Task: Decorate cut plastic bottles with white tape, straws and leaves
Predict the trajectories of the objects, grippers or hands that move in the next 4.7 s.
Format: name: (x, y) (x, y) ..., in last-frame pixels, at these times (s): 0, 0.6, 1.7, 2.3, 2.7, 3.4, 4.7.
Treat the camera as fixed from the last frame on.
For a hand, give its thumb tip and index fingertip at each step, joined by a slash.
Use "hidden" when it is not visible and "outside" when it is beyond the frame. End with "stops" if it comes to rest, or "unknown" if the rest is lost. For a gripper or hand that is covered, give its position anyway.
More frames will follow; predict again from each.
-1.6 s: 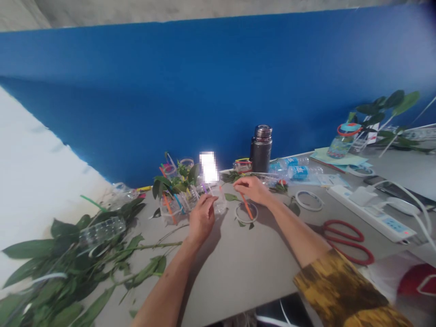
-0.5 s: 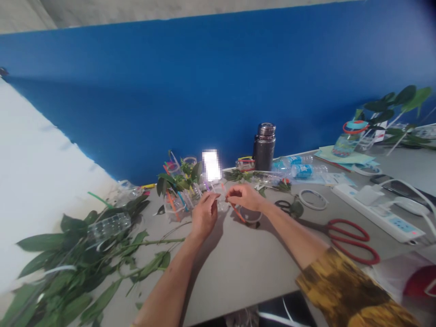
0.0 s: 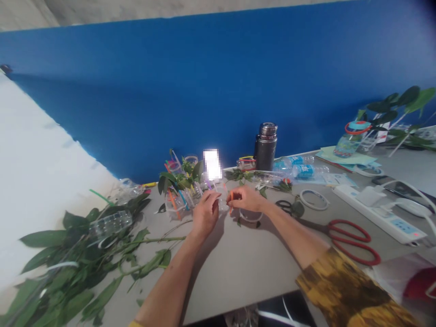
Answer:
clear cut plastic bottle: (221, 195) (220, 195) (220, 195) (220, 194) (220, 193) (218, 191) (214, 189)
orange straw: (231, 201) (226, 198) (221, 197) (221, 197) (220, 196) hidden (210, 192)
left hand: (214, 201)/(222, 196) (215, 199)/(222, 196) (221, 198)/(222, 198) (222, 199)/(222, 198) (220, 199)/(222, 198) (220, 198)/(219, 190) (213, 190)/(209, 191)
right hand: (228, 204)/(228, 205) (225, 206)/(229, 207) (224, 206)/(227, 209) (223, 205)/(226, 207) (222, 202)/(224, 192) (221, 201)/(219, 192) (221, 202)/(223, 203)

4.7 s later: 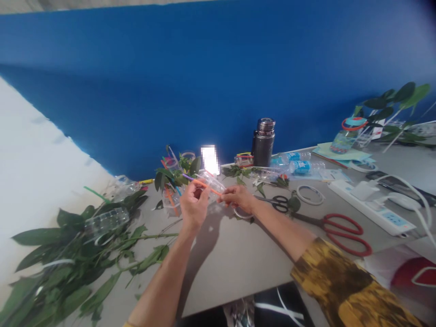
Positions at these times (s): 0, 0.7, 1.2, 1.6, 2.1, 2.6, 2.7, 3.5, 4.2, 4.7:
clear cut plastic bottle: (212, 185) (214, 186) (215, 185) (216, 182) (218, 181) (221, 182) (220, 182) (223, 181) (221, 184) (219, 186)
orange straw: (207, 188) (208, 186) (209, 184) (210, 179) (216, 180) (221, 181) (219, 182) (223, 177) (218, 184) (216, 184)
left hand: (210, 186)/(206, 187) (211, 185)/(203, 176) (212, 186)/(189, 172) (220, 190)/(210, 180) (221, 192)/(207, 180) (220, 191)/(212, 181) (219, 191)/(211, 180) (224, 197)/(223, 199) (215, 192)/(207, 185) (219, 193)/(214, 185)
right hand: (218, 198)/(220, 199) (222, 199)/(217, 188) (222, 195)/(220, 184) (222, 195)/(219, 183) (223, 194)/(218, 183) (222, 195)/(218, 184) (221, 195)/(218, 183) (224, 189)/(223, 181) (221, 194)/(222, 182) (219, 200)/(217, 184)

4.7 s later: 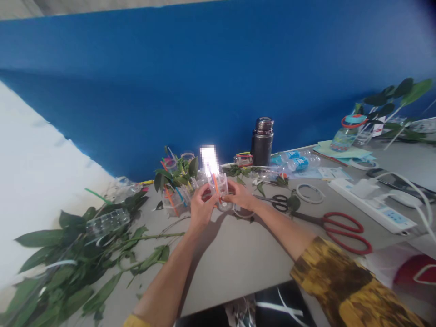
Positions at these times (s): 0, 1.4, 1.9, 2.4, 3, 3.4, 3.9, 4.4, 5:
clear cut plastic bottle: (219, 186) (222, 191) (223, 194) (222, 194) (221, 192) (218, 192) stops
orange straw: (215, 184) (219, 191) (218, 194) (218, 193) (217, 191) (216, 190) (218, 194) (218, 195) (213, 191)
left hand: (219, 193)/(214, 185) (221, 199)/(215, 191) (222, 199)/(217, 189) (222, 199)/(216, 189) (218, 196)/(213, 186) (220, 196)/(218, 194) stops
right hand: (218, 200)/(216, 184) (221, 205)/(221, 190) (228, 200)/(218, 187) unknown

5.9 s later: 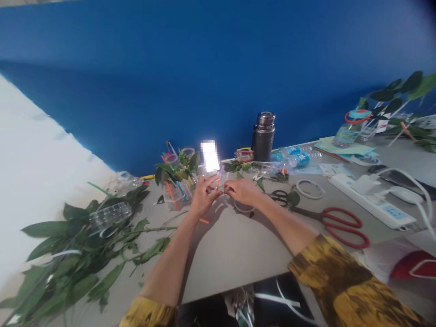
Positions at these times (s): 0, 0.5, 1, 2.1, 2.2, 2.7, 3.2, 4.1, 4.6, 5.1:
left hand: (222, 190)/(220, 177) (225, 193)/(214, 177) (225, 192)/(213, 177) (224, 195)/(212, 180) (224, 196)/(212, 180) (221, 189)/(215, 182) (226, 195)/(221, 184) (228, 200)/(224, 187) (229, 201)/(222, 190) (226, 200)/(219, 181)
right hand: (226, 191)/(225, 191) (226, 185)/(228, 189) (225, 190)/(225, 188) (227, 187)/(230, 189) (228, 186)/(231, 189) (228, 175)/(235, 180) (227, 192)/(228, 187) (239, 192)/(230, 191) (240, 184)/(234, 182) (245, 186)/(241, 188)

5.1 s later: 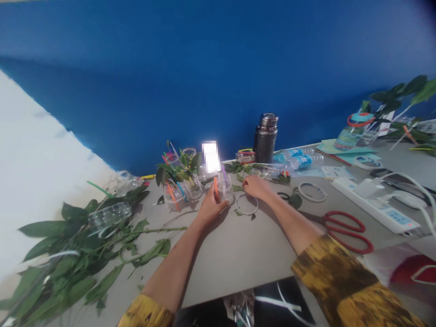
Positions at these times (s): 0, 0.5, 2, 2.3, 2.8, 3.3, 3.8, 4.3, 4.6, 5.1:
small green leaf: (237, 189) (237, 188) (240, 161) (238, 165) (236, 170) (238, 169) (241, 160) (229, 149) (226, 153) (223, 157)
left hand: (227, 201)/(221, 182) (224, 199)/(220, 183) (214, 197)/(212, 187) (220, 197)/(214, 184) (216, 197)/(213, 185) (214, 201)/(213, 188) (219, 196)/(216, 184) stops
right hand: (246, 188)/(242, 189) (244, 192)/(243, 192) (240, 173)/(244, 176) (236, 178)/(238, 177) (239, 181)/(243, 185) (238, 180)/(240, 182) (236, 168)/(239, 169) (228, 160)/(228, 161) (226, 162)/(225, 165) (228, 163)/(223, 166)

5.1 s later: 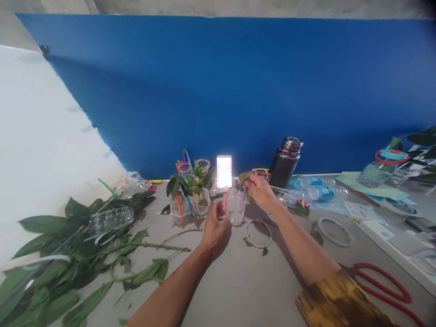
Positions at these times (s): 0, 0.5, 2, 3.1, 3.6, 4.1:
left hand: (227, 218)/(223, 202) (227, 218)/(224, 202) (224, 216)/(223, 204) (229, 218)/(233, 207) stops
right hand: (244, 182)/(238, 184) (242, 187)/(238, 191) (246, 218)/(242, 204) (242, 222)/(239, 211) stops

